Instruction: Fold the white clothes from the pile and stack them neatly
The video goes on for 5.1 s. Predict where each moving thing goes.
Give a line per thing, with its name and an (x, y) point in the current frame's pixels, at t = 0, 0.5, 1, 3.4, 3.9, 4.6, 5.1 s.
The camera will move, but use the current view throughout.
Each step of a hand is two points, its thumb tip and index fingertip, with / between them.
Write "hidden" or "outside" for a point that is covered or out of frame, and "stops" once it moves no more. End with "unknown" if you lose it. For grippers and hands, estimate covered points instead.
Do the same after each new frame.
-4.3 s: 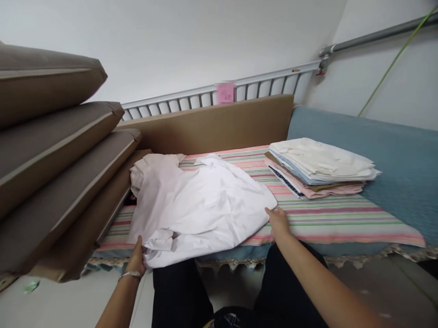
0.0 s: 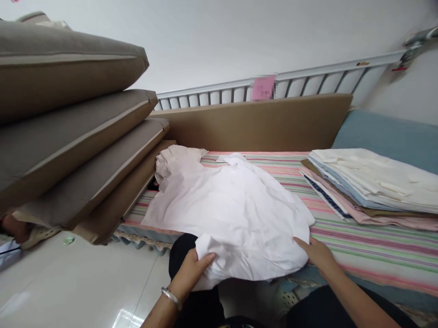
white long-sleeved shirt: (229, 211) (231, 205) (233, 207) (220, 207) (224, 207) (219, 207) (220, 202)
left hand: (215, 255)/(218, 251) (180, 204)/(177, 200) (157, 196)/(155, 199) (184, 249)/(184, 242) (218, 249)/(215, 248) (213, 221)/(213, 211) (210, 209)/(210, 205)

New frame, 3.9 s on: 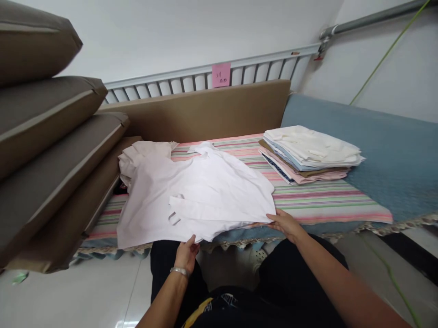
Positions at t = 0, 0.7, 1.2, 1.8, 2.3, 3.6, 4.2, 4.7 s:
white long-sleeved shirt: (197, 196) (192, 197) (192, 192) (195, 189) (199, 193) (203, 189) (206, 189) (201, 190)
left hand: (196, 236)/(192, 236) (188, 211)/(187, 202) (184, 201)/(185, 197) (190, 203)/(189, 195) (190, 203)/(189, 195) (170, 164)/(171, 161) (172, 157)/(173, 158) (181, 173)/(179, 169)
right hand: (266, 215)/(265, 210) (269, 213)/(269, 212) (272, 185)/(270, 191) (264, 170)/(265, 170) (247, 162)/(250, 163) (229, 178)/(230, 172) stops

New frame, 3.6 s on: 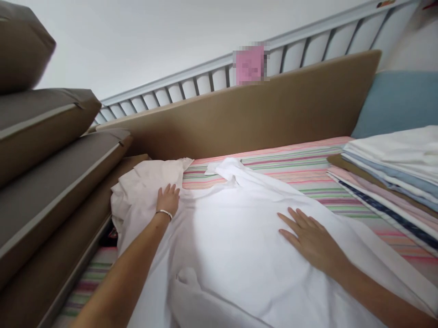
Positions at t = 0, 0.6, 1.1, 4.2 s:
white long-sleeved shirt: (233, 251) (238, 248) (228, 249) (234, 275)
left hand: (178, 197)/(180, 191) (182, 183)/(185, 183) (195, 213)/(192, 203) outside
right hand: (282, 232)/(279, 215) (283, 231)/(280, 215) (284, 234)/(280, 216) (192, 319)/(189, 292)

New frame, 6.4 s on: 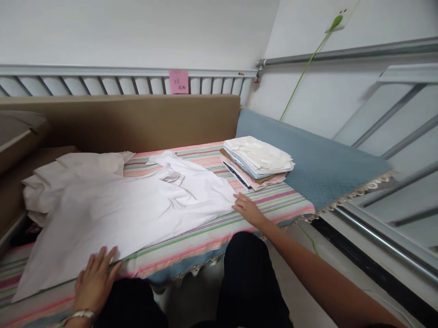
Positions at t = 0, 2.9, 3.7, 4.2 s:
white long-sleeved shirt: (133, 211) (149, 208) (150, 206) (171, 197)
right hand: (232, 208)/(232, 212) (209, 216)/(210, 205) (201, 208)/(196, 205) (189, 207)/(181, 207)

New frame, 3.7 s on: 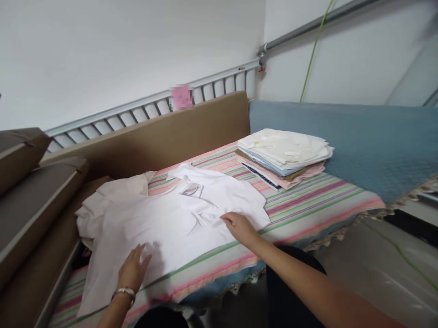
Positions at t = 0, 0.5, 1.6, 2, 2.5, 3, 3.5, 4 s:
white long-sleeved shirt: (174, 223) (194, 210) stops
left hand: (150, 248)/(147, 239) (195, 194)/(193, 183) (142, 230)/(138, 228) (133, 246)/(127, 240) (162, 245)/(156, 237) (136, 218)/(134, 219) unknown
right hand: (227, 220)/(220, 217) (213, 220)/(205, 221) (219, 226)/(215, 219) (221, 226)/(216, 220) (221, 212)/(217, 212) (219, 216)/(216, 210) (220, 215)/(218, 212) (223, 211)/(220, 211)

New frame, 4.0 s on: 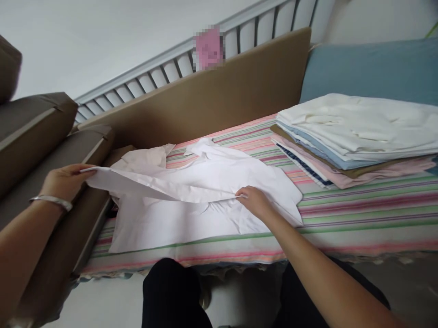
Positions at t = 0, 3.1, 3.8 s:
white long-sleeved shirt: (207, 193) (193, 200) (192, 201)
left hand: (97, 171)/(94, 168) (149, 222)/(148, 213) (170, 226)/(167, 214)
right hand: (239, 197)/(236, 196) (242, 206)/(240, 194) (236, 224)/(233, 208)

